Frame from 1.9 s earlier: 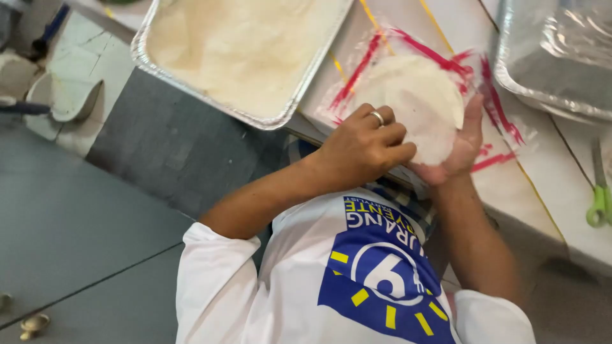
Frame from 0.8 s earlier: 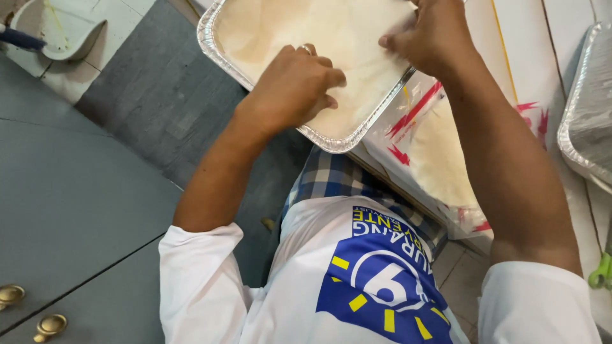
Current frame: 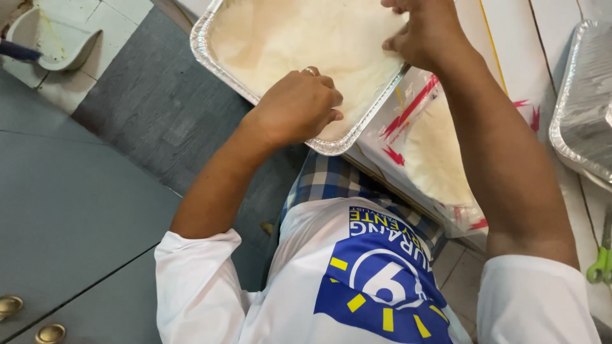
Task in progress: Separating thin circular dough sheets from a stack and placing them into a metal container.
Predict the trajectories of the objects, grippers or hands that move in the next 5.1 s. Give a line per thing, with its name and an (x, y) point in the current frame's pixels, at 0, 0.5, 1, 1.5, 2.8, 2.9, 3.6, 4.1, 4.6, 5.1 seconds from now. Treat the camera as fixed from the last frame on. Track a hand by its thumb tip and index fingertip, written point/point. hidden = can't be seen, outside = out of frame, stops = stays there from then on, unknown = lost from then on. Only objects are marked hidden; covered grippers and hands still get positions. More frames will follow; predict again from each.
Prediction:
thin round dough sheet: (339, 62) (340, 62) (339, 76) (347, 80) (342, 83) stops
thin round dough sheet: (447, 151) (447, 151) (447, 151) (447, 151) (447, 151) (447, 151) (463, 145) (463, 142) stops
left hand: (340, 117)/(326, 114) (334, 106)/(328, 109) (322, 74)/(326, 70) (333, 75)/(341, 62) outside (510, 335)/(522, 333) (422, 186)/(425, 178) (442, 196)/(450, 178) (434, 195)/(441, 171) (450, 199)/(456, 179)
right hand: (386, 48)/(386, 8) (396, 43)/(389, 9) (359, 84)/(381, 92) (359, 109)/(364, 101) (457, 201)/(467, 191) (456, 201)/(466, 191) (470, 193)/(469, 193) (471, 190)/(471, 191) (455, 171)/(458, 170) (466, 171)/(469, 174)

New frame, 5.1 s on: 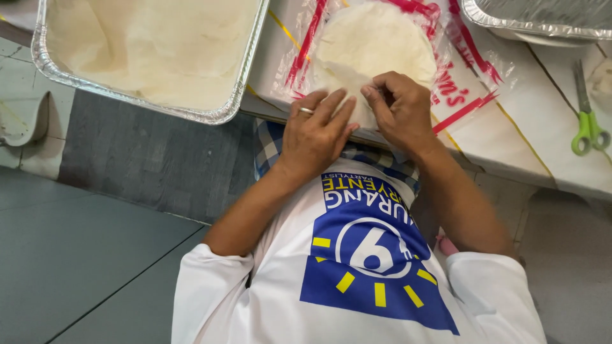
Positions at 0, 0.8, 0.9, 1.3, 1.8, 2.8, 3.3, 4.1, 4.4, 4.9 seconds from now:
left hand: (357, 123)/(355, 100) (364, 130)/(362, 109) (365, 129)/(362, 111) (368, 133)/(367, 107) (368, 132)/(368, 109) (367, 134)/(366, 110) (369, 136)/(372, 105) (377, 136)/(374, 104) (373, 111)/(365, 72) (368, 80)/(354, 82)
right hand: (363, 88)/(370, 90) (378, 93)/(375, 85) (379, 84)/(377, 78) (366, 102)/(373, 82) (381, 84)/(384, 80) (379, 64)/(382, 70) (390, 85)/(389, 85) (384, 75)/(392, 69) (394, 100)/(401, 75) (395, 92)/(400, 83)

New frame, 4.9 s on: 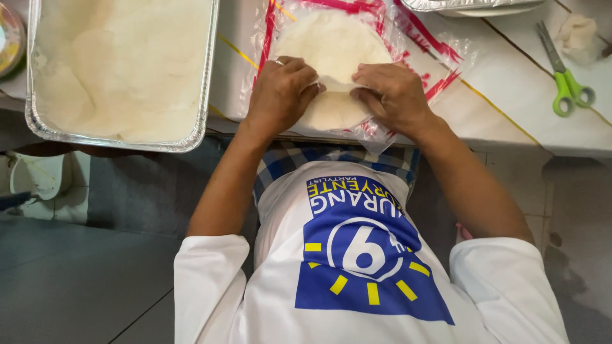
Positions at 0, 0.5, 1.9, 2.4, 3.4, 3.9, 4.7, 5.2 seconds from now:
left hand: (320, 84)/(306, 89) (318, 70)/(296, 79) (310, 62)/(296, 63) (311, 52)/(295, 52) (322, 109)/(318, 99) (323, 110)/(318, 101) (322, 110)/(321, 96) (339, 110)/(340, 95)
right hand: (351, 90)/(352, 81) (353, 78)/(359, 77) (342, 63)/(358, 71) (345, 57)/(359, 67) (330, 46)/(346, 52) (337, 39)/(355, 50) (347, 33)/(366, 46) (356, 62)/(365, 72)

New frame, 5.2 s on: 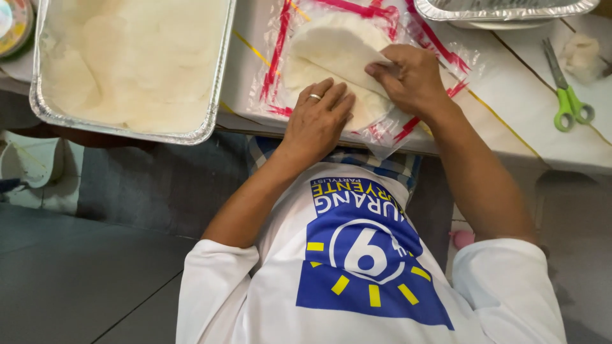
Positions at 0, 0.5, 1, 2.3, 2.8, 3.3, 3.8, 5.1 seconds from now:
thin round dough sheet: (342, 53) (342, 50) (342, 46) (359, 50) (362, 46) (358, 44) (357, 39) (348, 45)
left hand: (349, 112)/(352, 97) (349, 114)/(353, 98) (350, 117)/(352, 100) (359, 38)/(343, 36) (360, 24)/(349, 20) (359, 16)/(343, 21) (357, 27)/outside (336, 20)/(329, 24)
right hand: (369, 66)/(377, 77) (366, 51)/(391, 57) (365, 47)/(389, 50) (379, 71)/(389, 71) (381, 67)/(404, 73) (380, 64)/(387, 64) (383, 59)/(388, 56) (356, 27)/(366, 39)

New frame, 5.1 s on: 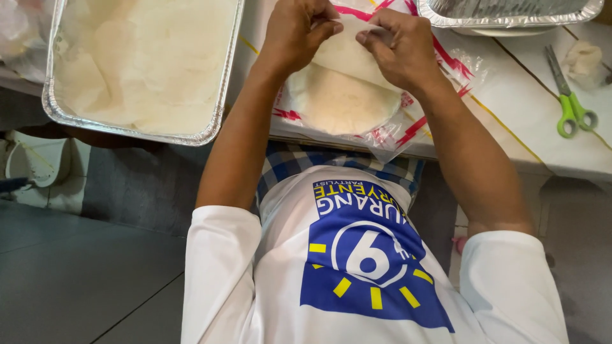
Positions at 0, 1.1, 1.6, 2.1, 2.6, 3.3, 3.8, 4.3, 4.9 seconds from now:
thin round dough sheet: (352, 50) (349, 51) (349, 49) (351, 53) (353, 53) (349, 58) (352, 55) (357, 59) (368, 51)
left hand: (340, 25)/(333, 29) (332, 97)/(327, 96) (331, 98)/(330, 95) (334, 102)/(323, 70) (332, 99)/(316, 63) (332, 99)/(317, 69) (331, 100)/(316, 70) (338, 90)/(322, 31) (357, 40)/(348, 33)
right hand: (359, 32)/(370, 44) (334, 29)/(348, 28) (345, 24)/(361, 29) (352, 29)/(370, 35) (359, 27)/(379, 41) (335, 35)/(352, 35) (348, 31)/(361, 33) (368, 50)/(377, 50) (371, 73)/(383, 49)

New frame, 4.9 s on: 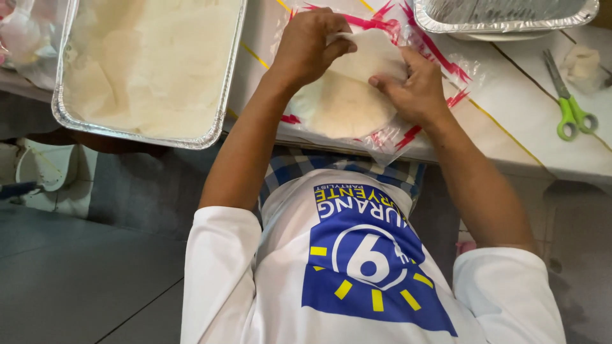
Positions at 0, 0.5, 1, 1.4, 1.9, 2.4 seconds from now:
left hand: (355, 47)/(346, 40) (356, 25)/(341, 31) (370, 49)/(357, 33) (373, 34)/(356, 34) (370, 24)/(355, 21) (380, 58)/(377, 31)
right hand: (368, 79)/(380, 56) (372, 71)/(383, 49) (377, 69)/(387, 54) (359, 114)/(365, 101) stops

